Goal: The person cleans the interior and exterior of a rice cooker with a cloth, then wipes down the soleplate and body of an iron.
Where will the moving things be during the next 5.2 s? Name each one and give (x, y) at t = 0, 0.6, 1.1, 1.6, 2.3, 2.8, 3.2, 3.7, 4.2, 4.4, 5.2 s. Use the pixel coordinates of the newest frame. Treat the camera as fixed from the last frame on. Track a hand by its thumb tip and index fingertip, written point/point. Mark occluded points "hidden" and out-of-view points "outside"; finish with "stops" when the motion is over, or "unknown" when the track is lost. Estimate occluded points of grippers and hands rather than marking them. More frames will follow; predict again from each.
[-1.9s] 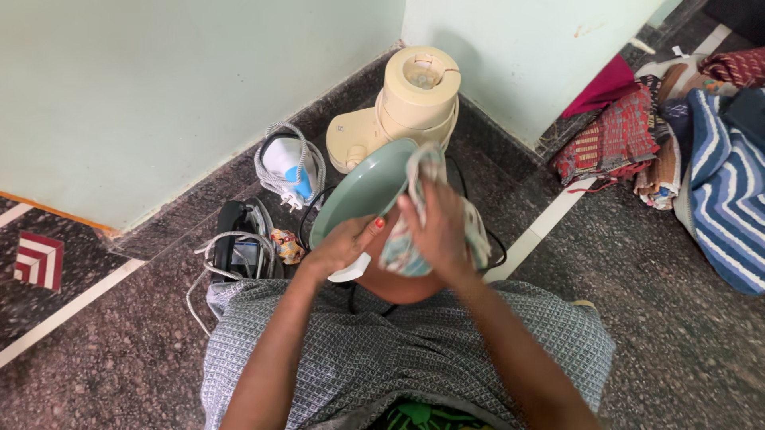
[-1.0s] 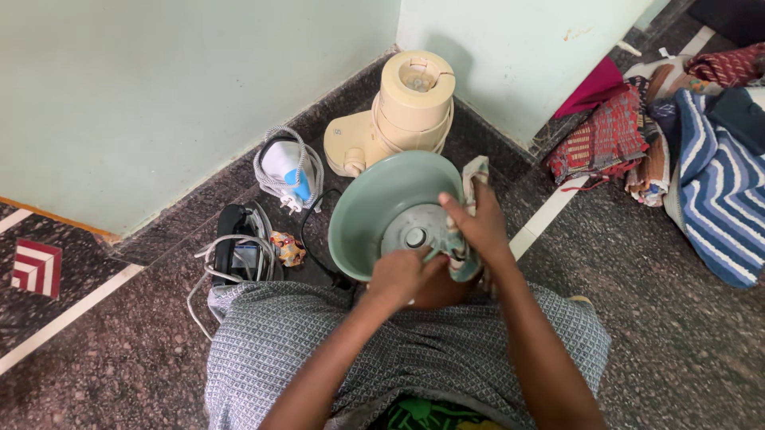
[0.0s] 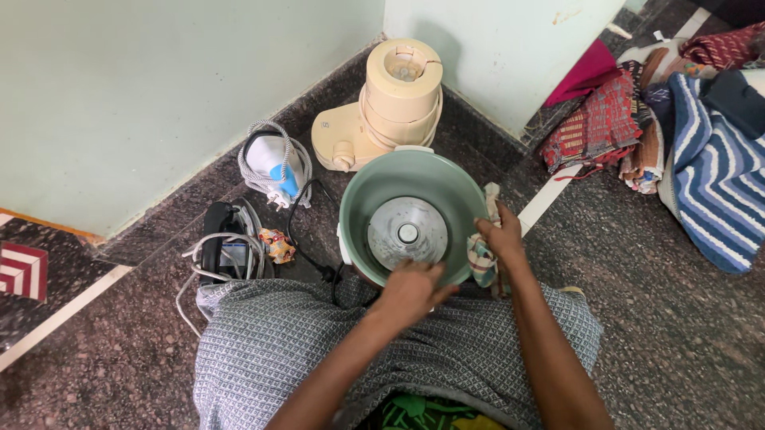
green and brown rice cooker: (412, 222) (417, 227) (419, 230) stops
checked cleaning cloth: (484, 247) (406, 215) (443, 211) (376, 262) (423, 216) (399, 263) (394, 198) (398, 201) (391, 266) (391, 200) (385, 225)
left hand: (454, 291)/(440, 270) (349, 213)/(344, 193) (354, 213)/(347, 192) (345, 200)/(345, 193) (352, 207)/(346, 195) stops
right hand: (477, 219)/(490, 199) (391, 260)/(368, 226) (416, 215)/(427, 219) (371, 259)/(365, 241) (448, 190)/(445, 155) (425, 285)/(425, 280) (397, 206)/(402, 176) (403, 223)/(405, 210) (387, 274)/(387, 271) (387, 218)/(388, 216) (387, 248)/(393, 247)

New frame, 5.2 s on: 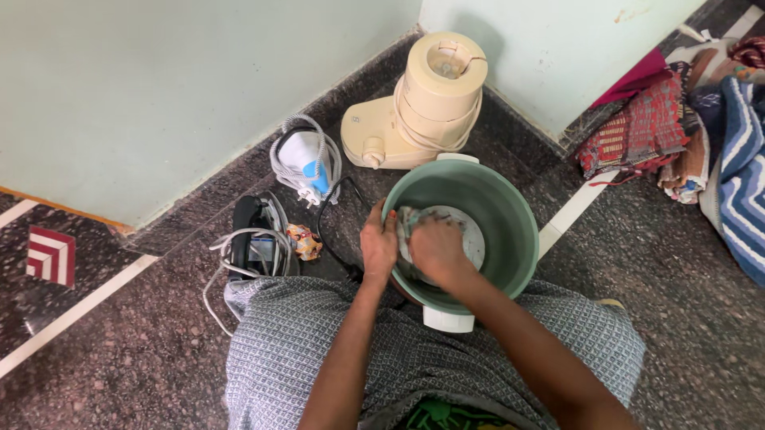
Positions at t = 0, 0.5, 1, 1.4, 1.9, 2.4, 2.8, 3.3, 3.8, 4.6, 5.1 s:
checked cleaning cloth: (418, 227) (444, 225) (436, 219) (479, 257) (415, 258) (395, 225) (470, 193) (527, 263) (443, 228) (448, 230) (465, 214)
left hand: (390, 211)/(384, 197) (393, 212)/(386, 197) (394, 213)/(387, 198) (394, 213)/(386, 198) (391, 211)/(387, 200) (372, 205)/(384, 207) (390, 212)/(382, 203) (388, 215)/(382, 206) (385, 216)/(379, 206) (390, 214)/(388, 182) (393, 208)/(395, 176)
right hand: (420, 252)/(425, 251) (435, 208)/(449, 208) (401, 249)/(400, 224) (469, 237)/(474, 234) (414, 259)/(409, 245) (399, 222)/(390, 198) (482, 175)/(479, 167) (529, 240)/(542, 237) (438, 221)/(449, 194) (434, 269)/(430, 241) (457, 234)/(456, 207)

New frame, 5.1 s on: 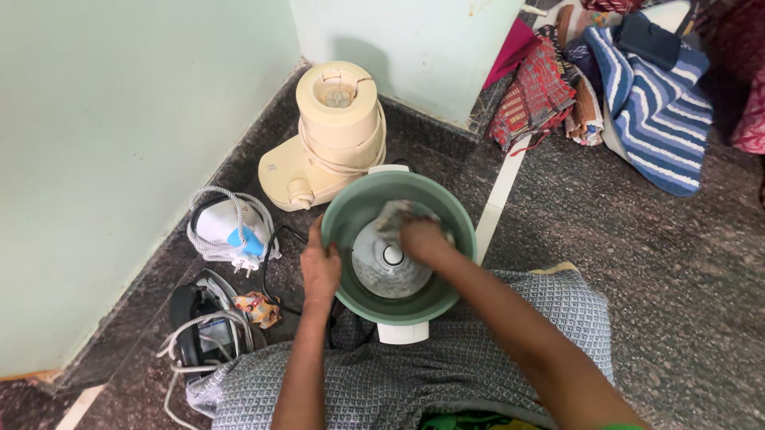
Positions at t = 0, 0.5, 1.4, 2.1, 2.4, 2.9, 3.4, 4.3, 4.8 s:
green and brown rice cooker: (398, 250) (396, 248) (395, 248) (374, 248) (375, 246) (397, 230) (410, 218) (415, 235) (415, 235)
checked cleaning cloth: (404, 221) (382, 240) (379, 291) (506, 238) (504, 236) (493, 241) (503, 239) (462, 228) (537, 164)
black power cord with plug: (265, 275) (265, 275) (265, 275) (265, 275) (255, 288) (308, 318) outside (481, 259) (479, 181)
left hand: (331, 244)/(320, 213) (329, 241)/(318, 215) (327, 244)/(314, 223) (308, 251)/(288, 236) (315, 296)/(309, 297) (339, 313)/(331, 302) (323, 365)/(324, 348) (425, 300)/(458, 268) (361, 252)/(370, 220)
right hand: (404, 242)/(394, 218) (369, 273)/(355, 247) (360, 296)/(364, 286) (487, 230)/(504, 227) (489, 223)/(482, 207) (462, 218)/(463, 225) (471, 216)/(473, 220) (433, 233)/(432, 156) (497, 101)/(484, 94)

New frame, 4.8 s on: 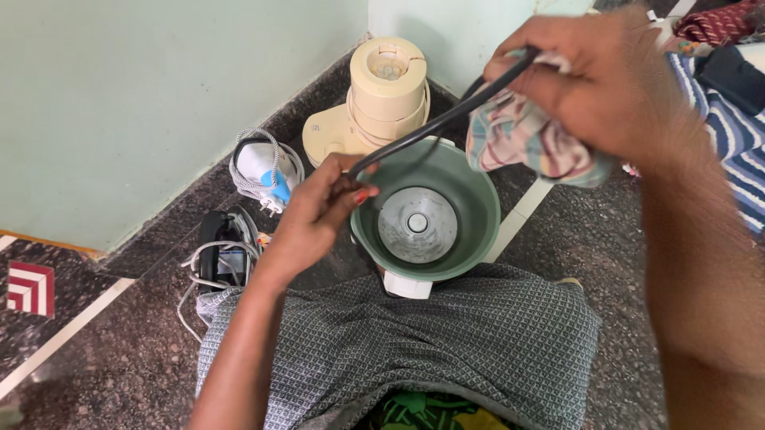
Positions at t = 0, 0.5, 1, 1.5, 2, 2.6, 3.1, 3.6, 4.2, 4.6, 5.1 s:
green and brown rice cooker: (424, 213) (424, 213) (424, 213) (424, 213) (424, 213) (427, 211) (473, 196) (487, 197) (492, 202) stops
checked cleaning cloth: (532, 137) (530, 136) (498, 147) (480, 224) (549, 209) (507, 263) (557, 229) (573, 235) (585, 249) (596, 247) (385, 270)
black and chrome iron with grey cord: (225, 251) (225, 251) (225, 251) (225, 251) (225, 251) (225, 251) (225, 251) (221, 258) (214, 264) (143, 270) (285, 243)
black power cord with plug: (448, 117) (447, 45) (465, 70) (426, 184) (432, 212) (425, 192) stops
left hand: (357, 195)/(371, 166) (389, 142)/(392, 116) (398, 168)/(400, 132) (389, 230)/(391, 225) (390, 226)/(387, 227) (364, 221)/(339, 196) (285, 246)/(281, 249) (199, 272)/(197, 284) (212, 285)/(194, 277) (155, 306)/(130, 303) (270, 282)/(254, 252)
right hand: (503, 66)/(495, 59) (494, 69)/(502, 75) (502, 100)/(511, 116) (495, 182)/(494, 164) (537, 167)/(527, 162) (484, 218)/(501, 226) (533, 198)/(549, 199) (545, 199)/(556, 195) (555, 207)/(572, 203) (590, 197)/(605, 200) (372, 235)/(369, 195)

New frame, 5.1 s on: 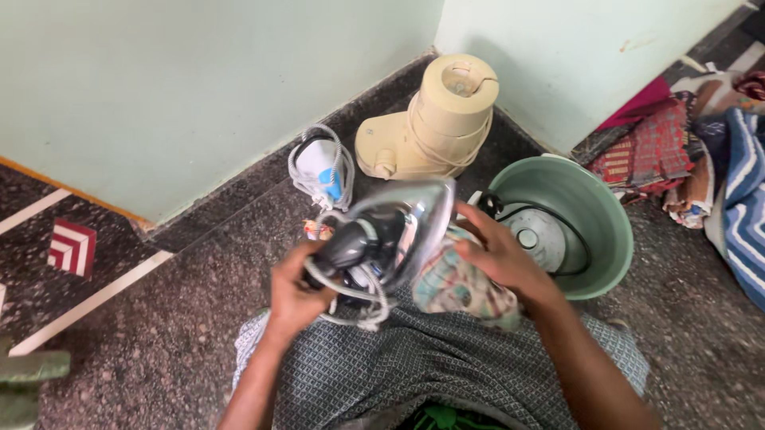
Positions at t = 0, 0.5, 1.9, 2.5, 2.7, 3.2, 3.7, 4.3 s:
checked cleaning cloth: (460, 284) (456, 246) (415, 237) (419, 229) (416, 231) (428, 193) (420, 234) (423, 229)
black and chrome iron with grey cord: (382, 245) (402, 225) (379, 224) (378, 230) (375, 231) (384, 232) stops
left hand: (339, 278)/(328, 246) (377, 250)/(376, 216) (360, 244)/(350, 219) (370, 259)/(367, 218) (371, 263)/(370, 226) (374, 255)/(364, 226) (373, 255)/(365, 229) (390, 254)/(377, 242)
right hand: (455, 247)/(448, 206) (428, 206)/(437, 189) (398, 205)/(414, 195) (381, 220)/(399, 197) (376, 219)/(395, 195) (455, 142)/(423, 170) (402, 208)/(400, 206) (409, 225)/(431, 199)

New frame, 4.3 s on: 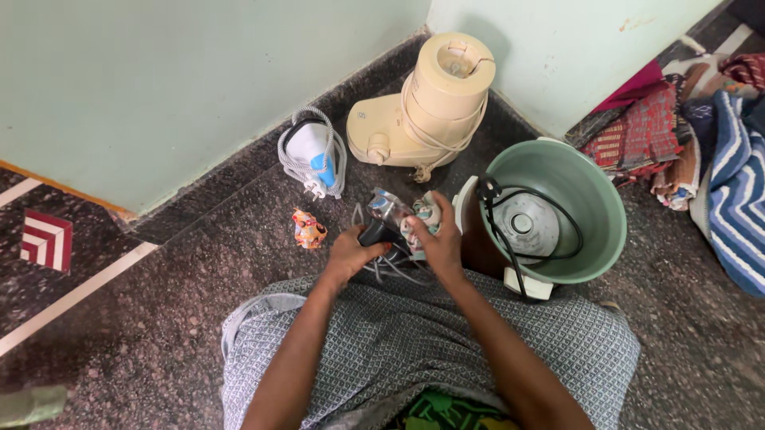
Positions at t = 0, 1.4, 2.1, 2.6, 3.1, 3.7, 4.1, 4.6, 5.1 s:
checked cleaning cloth: (422, 223) (383, 203) (379, 183) (429, 236) (409, 262) (419, 219) (422, 225) (432, 227) (394, 206)
black and chrome iron with grey cord: (385, 222) (377, 234) (371, 226) (391, 221) (393, 222) (388, 224) (394, 228) (371, 234) (359, 234)
left hand: (387, 248)/(373, 234) (386, 254)/(376, 244) (391, 250)/(379, 231) (391, 251)/(375, 234) (391, 277)/(388, 236) (395, 242)/(365, 190) (404, 232)/(387, 199) (363, 209)/(342, 198) (352, 213)/(340, 213)
right hand: (407, 220)/(431, 192) (362, 229)/(359, 217) (354, 208)/(353, 187) (434, 222)/(435, 215) (397, 252)/(399, 241) (397, 255)/(414, 232) (398, 260)/(413, 212) (424, 232)/(431, 220) (377, 241)/(384, 215)

